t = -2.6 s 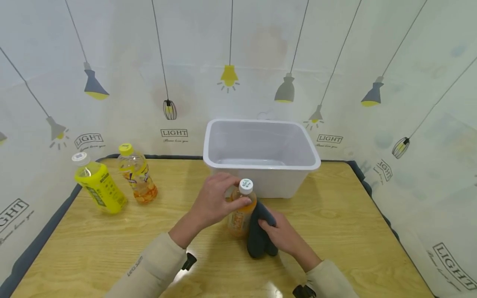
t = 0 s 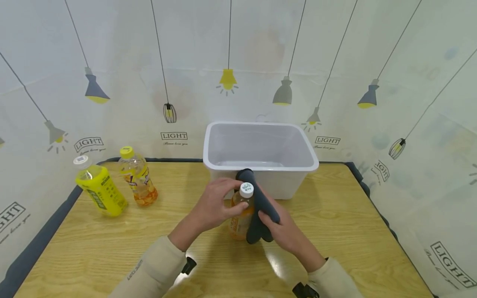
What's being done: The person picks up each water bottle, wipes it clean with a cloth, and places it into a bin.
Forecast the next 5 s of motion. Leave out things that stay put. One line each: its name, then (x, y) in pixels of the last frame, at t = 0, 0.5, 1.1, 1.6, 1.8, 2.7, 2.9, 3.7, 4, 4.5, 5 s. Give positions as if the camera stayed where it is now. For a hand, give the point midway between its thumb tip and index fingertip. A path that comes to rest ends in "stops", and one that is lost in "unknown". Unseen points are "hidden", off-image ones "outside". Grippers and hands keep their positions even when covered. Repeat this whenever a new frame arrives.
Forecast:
dark gray cloth: (260, 208) (259, 231) (258, 236) (259, 235) (260, 228) (266, 210) (268, 209) (264, 210) (265, 214) (261, 232) (261, 235)
right hand: (256, 195) (256, 209) (254, 217) (255, 214) (256, 212) (268, 196) (269, 193) (261, 198) (261, 201) (257, 214) (256, 214)

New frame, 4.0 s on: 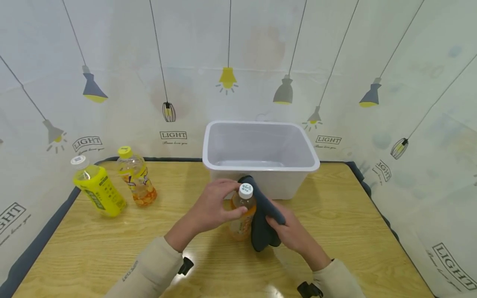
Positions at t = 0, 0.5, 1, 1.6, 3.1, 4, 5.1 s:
dark gray cloth: (265, 215) (261, 232) (261, 236) (265, 220) (294, 210) (330, 208) (342, 195)
left hand: (247, 198) (247, 198) (249, 198) (247, 198) (246, 198) (247, 196) (244, 189)
right hand: (262, 202) (257, 214) (256, 214) (262, 207) (298, 195) (330, 190) (346, 181)

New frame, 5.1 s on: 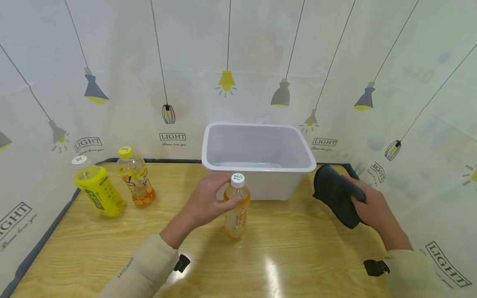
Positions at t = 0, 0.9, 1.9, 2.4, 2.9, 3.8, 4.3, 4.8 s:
orange drink bottle with white cap: (236, 209) (233, 209) (233, 209) (234, 207) (239, 201) (250, 140) (237, 124) (227, 145)
dark gray cloth: (338, 195) (344, 197) (327, 224) (322, 225) stops
left hand: (242, 188) (238, 188) (240, 189) (240, 187) (241, 177) (245, 117) (233, 103) (228, 125)
right hand: (341, 181) (344, 193) (304, 232) (305, 211) (312, 170) (298, 158) (298, 159) unknown

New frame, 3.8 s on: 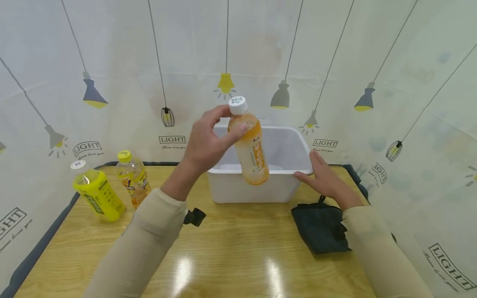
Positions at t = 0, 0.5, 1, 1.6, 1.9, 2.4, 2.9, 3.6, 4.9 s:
orange drink bottle with white cap: (249, 143) (236, 127) (227, 148) (226, 156) stops
left hand: (244, 120) (232, 105) (227, 128) (227, 144) (227, 148) (229, 149) (228, 149) (227, 147) (212, 135)

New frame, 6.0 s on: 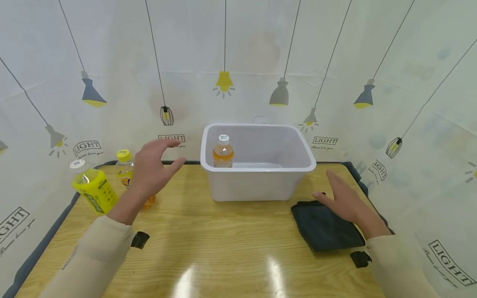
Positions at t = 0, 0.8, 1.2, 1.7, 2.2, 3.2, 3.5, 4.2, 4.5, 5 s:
dark gray cloth: (326, 225) (326, 225) (326, 225) (326, 225) (326, 225) (326, 225) (326, 225) (327, 224) (325, 219) (300, 212)
iced tea bottle with yellow cap: (129, 175) (129, 175) (129, 175) (135, 179) (151, 188) (225, 209) (234, 207) stops
left hand: (186, 151) (135, 150) (133, 156) (138, 161) (161, 169) (234, 195) (241, 192) (243, 192) (243, 190) (244, 183)
right hand: (317, 180) (309, 200) (306, 205) (304, 210) (305, 213) (304, 226) (303, 231) (309, 227) (312, 219) (302, 201)

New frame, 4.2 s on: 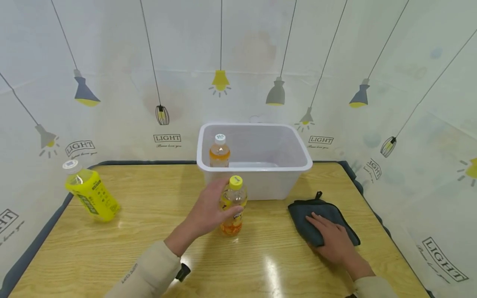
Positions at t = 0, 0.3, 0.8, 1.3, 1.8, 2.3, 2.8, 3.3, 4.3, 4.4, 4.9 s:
dark gray cloth: (323, 223) (322, 218) (297, 212) (269, 210) (256, 210) (253, 209) (251, 210) (250, 223) (253, 222) (253, 213) (250, 207)
right hand: (305, 226) (309, 218) (298, 200) (273, 195) (252, 192) (250, 194) (249, 198) (249, 206) (248, 199) (249, 195) (249, 194)

